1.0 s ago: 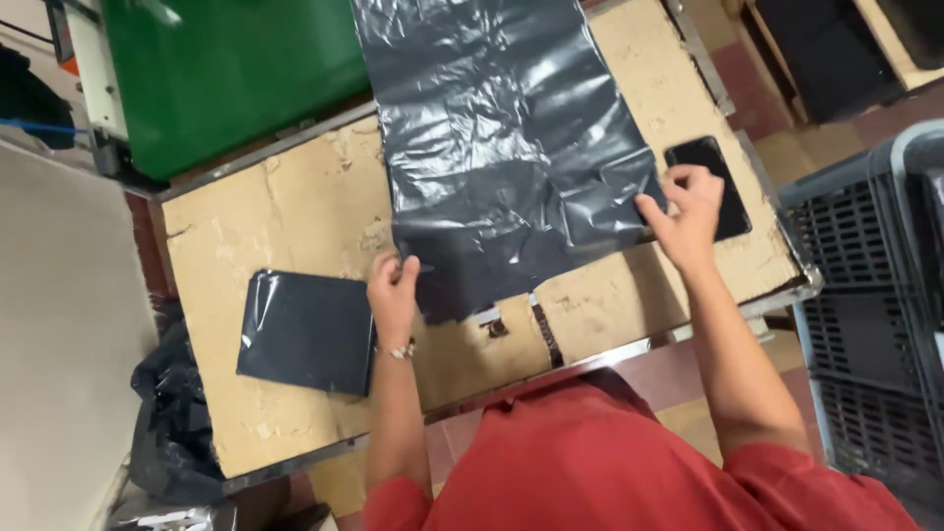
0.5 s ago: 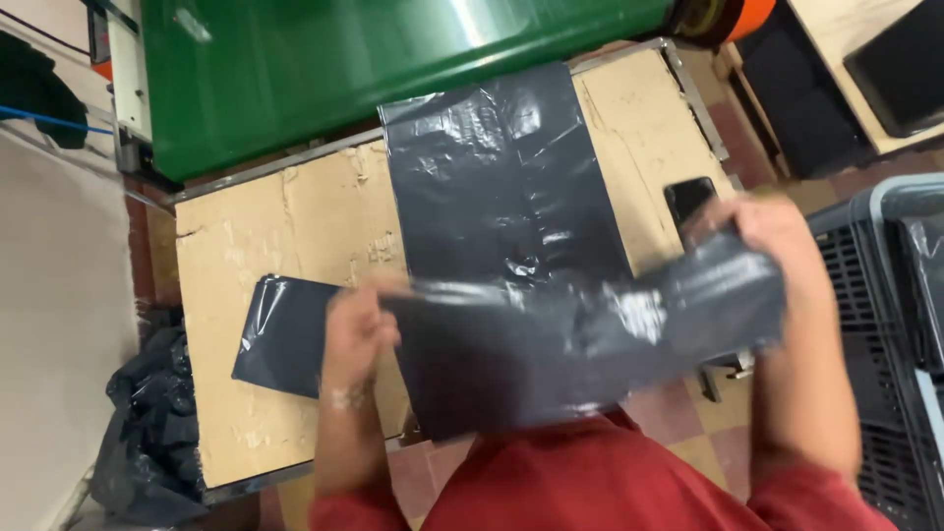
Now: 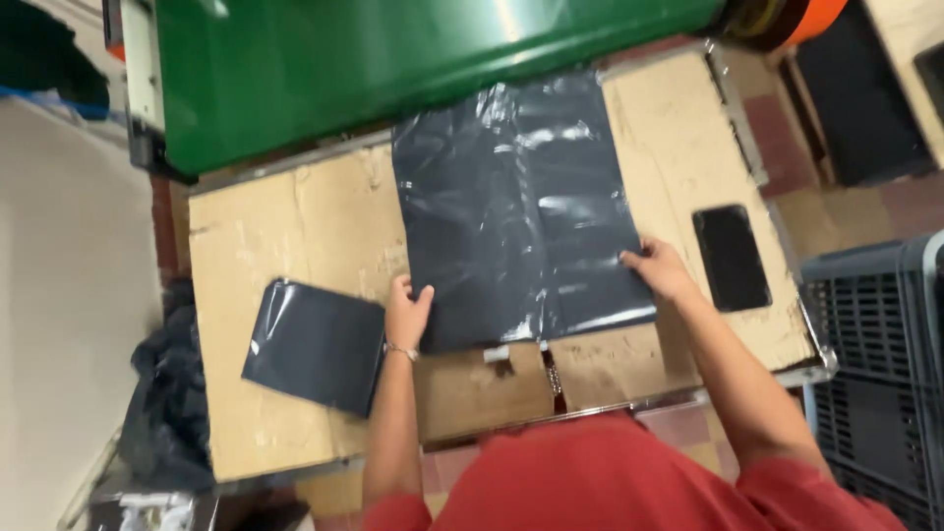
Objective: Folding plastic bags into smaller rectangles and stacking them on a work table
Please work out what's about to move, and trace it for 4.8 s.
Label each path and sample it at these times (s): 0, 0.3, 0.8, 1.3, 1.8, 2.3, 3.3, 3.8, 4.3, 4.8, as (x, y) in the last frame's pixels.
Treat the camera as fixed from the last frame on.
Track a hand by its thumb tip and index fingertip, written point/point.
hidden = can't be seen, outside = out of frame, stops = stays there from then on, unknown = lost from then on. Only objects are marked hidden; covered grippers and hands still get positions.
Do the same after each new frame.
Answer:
black plastic bag: (519, 217) (521, 206) (519, 203) (530, 259) (530, 270) (558, 279) (620, 274) (513, 329) (269, 342) (290, 334)
left hand: (430, 286)/(410, 276) (510, 232)/(479, 197) (541, 224)/(523, 188) (384, 198)/(444, 205) (434, 265)/(414, 233) (544, 372)/(540, 368) (583, 236)/(553, 218) (467, 308)/(461, 289) (192, 348)/(183, 333) (284, 340)/(234, 318)
right hand: (614, 258)/(623, 256) (589, 163)/(626, 149) (553, 99)/(595, 94) (621, 243)/(621, 234) (633, 287)/(628, 289) (533, 367)/(526, 326) (638, 324)/(626, 318) (544, 353)/(553, 345) (347, 350)/(351, 333) (320, 420)/(295, 386)

